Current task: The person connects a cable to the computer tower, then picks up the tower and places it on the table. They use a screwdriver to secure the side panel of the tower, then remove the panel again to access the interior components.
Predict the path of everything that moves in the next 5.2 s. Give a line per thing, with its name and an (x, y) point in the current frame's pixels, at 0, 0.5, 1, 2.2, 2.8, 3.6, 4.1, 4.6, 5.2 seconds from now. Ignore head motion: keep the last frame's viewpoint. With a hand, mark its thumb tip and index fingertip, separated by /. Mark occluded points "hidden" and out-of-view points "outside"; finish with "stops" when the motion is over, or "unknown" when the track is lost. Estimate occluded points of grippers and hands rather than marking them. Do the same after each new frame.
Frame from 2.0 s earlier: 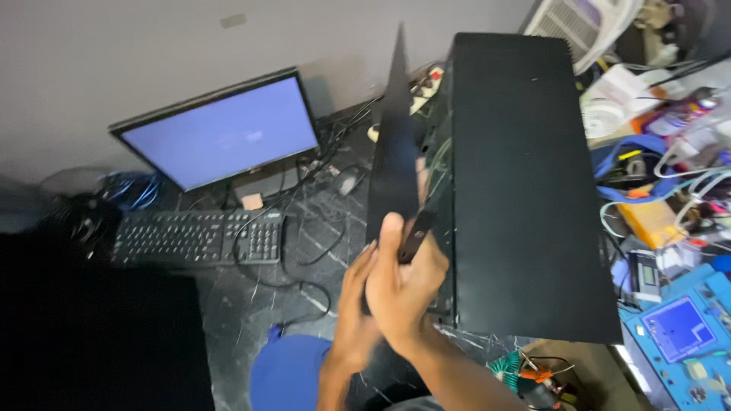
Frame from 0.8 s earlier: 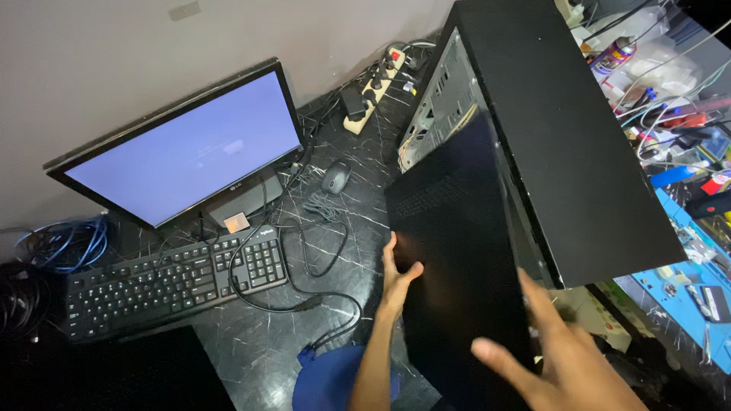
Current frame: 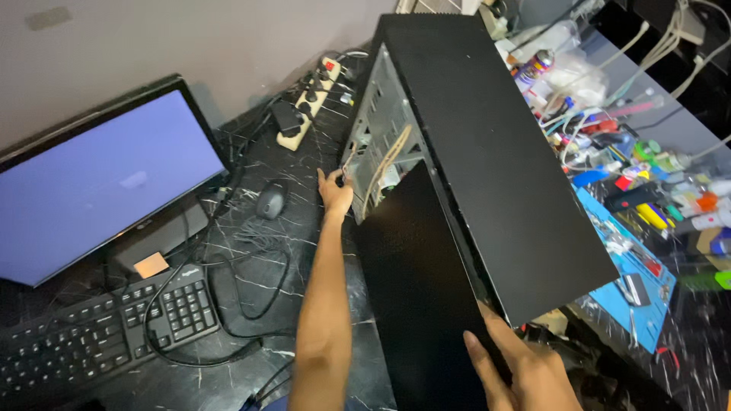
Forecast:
black computer side panel: (425, 297) (424, 293) (422, 291) (422, 301) (403, 256) (413, 237) (412, 233) (403, 233) (408, 224)
left hand: (351, 174)/(345, 165) (351, 176)/(352, 173) (359, 178)/(348, 184) (367, 269)/(357, 266) (372, 254)/(352, 254) (389, 230)/(369, 235) (383, 222)/(366, 228) stops
right hand: (472, 346)/(474, 300) (472, 345)/(477, 299) (471, 349)/(473, 308) (484, 319)/(463, 279) (447, 235)/(451, 225) (453, 206)/(452, 187) (456, 199)/(454, 188) (443, 192)/(438, 185) (447, 195)/(444, 176)

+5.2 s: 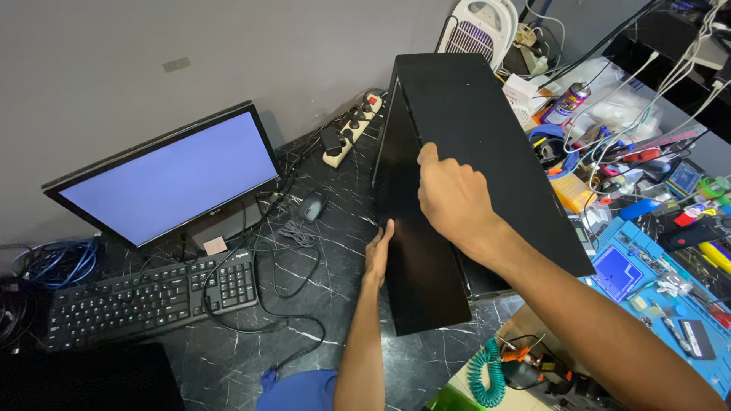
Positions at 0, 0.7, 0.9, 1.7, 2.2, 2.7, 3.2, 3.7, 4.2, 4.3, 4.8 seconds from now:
black computer side panel: (413, 223) (415, 219) (417, 218) (414, 212) (419, 213) stops
right hand: (434, 190)/(432, 174) (415, 169)/(439, 109) (413, 169)/(438, 110) (398, 107)/(418, 60) (400, 109)/(415, 57) (402, 108)/(410, 54) (402, 103)/(415, 100) (401, 101)/(417, 95) (400, 101)/(416, 88) (400, 101)/(413, 78) (398, 107)/(409, 51)

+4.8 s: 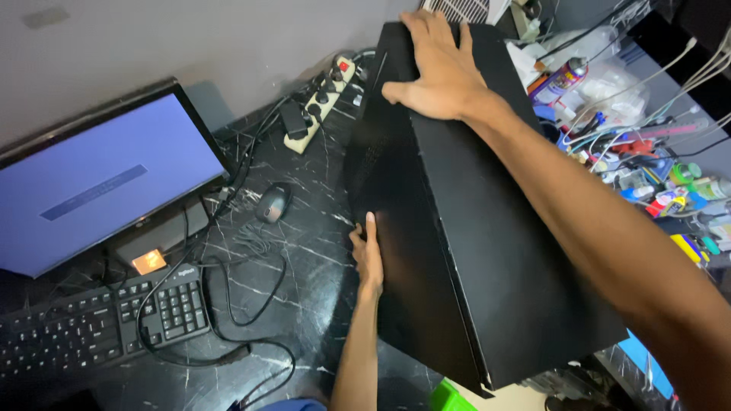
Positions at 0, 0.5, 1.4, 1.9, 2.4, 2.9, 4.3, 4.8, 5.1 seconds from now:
black computer side panel: (405, 223) (406, 221) (434, 233) (438, 233) (413, 231) (415, 229) (419, 230) (422, 225) (431, 222)
black computer tower: (485, 205) (485, 205) (487, 194) (494, 196) (481, 182) (489, 190) (485, 189) (494, 188) (506, 187)
left hand: (368, 221)/(360, 229) (366, 218)/(354, 223) (394, 218)/(368, 196) (391, 147)/(350, 97) (384, 146)/(349, 107) (385, 142)/(356, 108) (362, 121)/(359, 118) (362, 122)/(361, 120) (361, 120)/(362, 132)
right hand: (384, 98)/(400, 14) (387, 97)/(400, 24) (389, 107)/(379, 30) (392, 107)/(381, 33) (585, 246)/(631, 180) (463, 345)/(493, 346) (467, 341)/(515, 352) (475, 336)/(541, 331) (503, 338)/(576, 346)

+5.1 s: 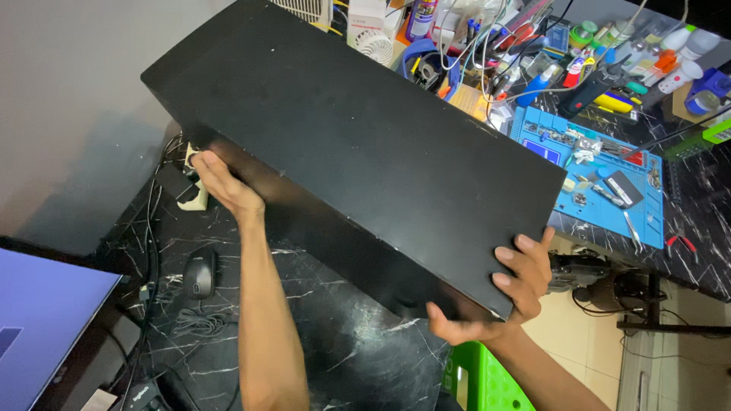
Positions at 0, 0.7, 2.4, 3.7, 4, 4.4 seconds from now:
black computer tower: (360, 158) (369, 163) (367, 185) (391, 181) stops
left hand: (203, 159)/(221, 167) (201, 161)/(210, 160) (311, 245)/(302, 254) (503, 297)/(497, 295) (504, 286)/(499, 286) (512, 296)/(501, 285)
right hand: (434, 312)/(499, 286) (417, 323)/(489, 289) (437, 291)/(422, 295) (560, 208)/(574, 199) (556, 206)/(561, 203) (566, 208)/(566, 204)

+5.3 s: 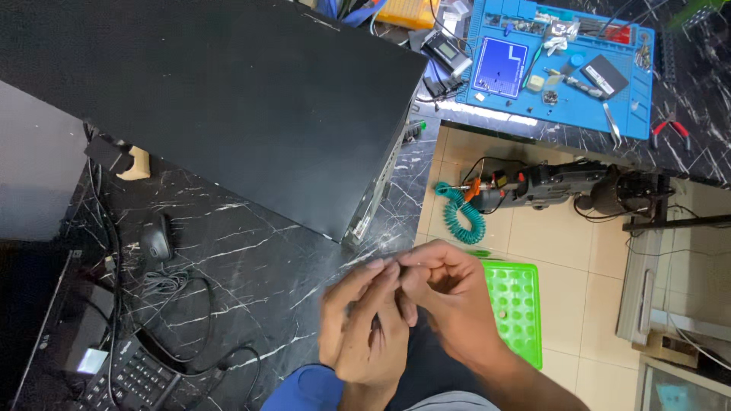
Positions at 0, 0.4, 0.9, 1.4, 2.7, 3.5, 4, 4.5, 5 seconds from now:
small case screw: (396, 263) (366, 242) (350, 241) (346, 242) (350, 239) stops
left hand: (381, 279)/(395, 275) (354, 243)/(316, 226) (340, 245)/(328, 225) (338, 244)/(331, 223) (343, 240)/(334, 220) (332, 242)/(333, 223) stops
right hand: (404, 281)/(400, 269) (371, 253)/(372, 246) (352, 249)/(358, 240) (357, 247)/(357, 242) (362, 243)/(368, 242) (369, 248)/(375, 243) (365, 244)/(375, 249) stops

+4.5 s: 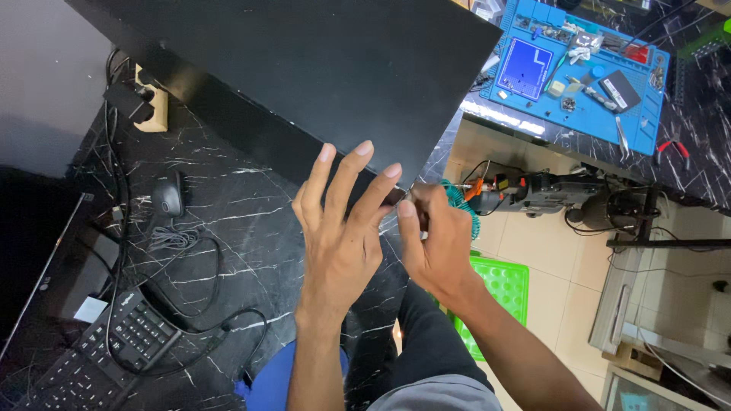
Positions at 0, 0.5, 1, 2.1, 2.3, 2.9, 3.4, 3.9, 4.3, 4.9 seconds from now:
small case screw: (409, 195) (408, 197) (409, 195) (401, 191) (410, 191) (413, 196) (418, 199) (426, 194) (426, 194) (418, 193)
left hand: (384, 202)/(398, 177) (383, 199)/(397, 177) (382, 199)/(398, 176) (376, 203)/(395, 176) (391, 208)/(400, 175) (403, 206)/(391, 168) (399, 200)/(385, 166) (417, 199)/(381, 191) (409, 186)/(420, 198) (398, 205)/(401, 202)
right hand: (411, 209)/(412, 214) (409, 208)/(413, 218) (413, 204)/(414, 223) (410, 194)/(417, 238) (415, 187)/(405, 249) (408, 199)/(394, 216) (418, 192)/(389, 225) (461, 177)/(468, 224) (530, 78)/(503, 101) (522, 26)/(463, 39)

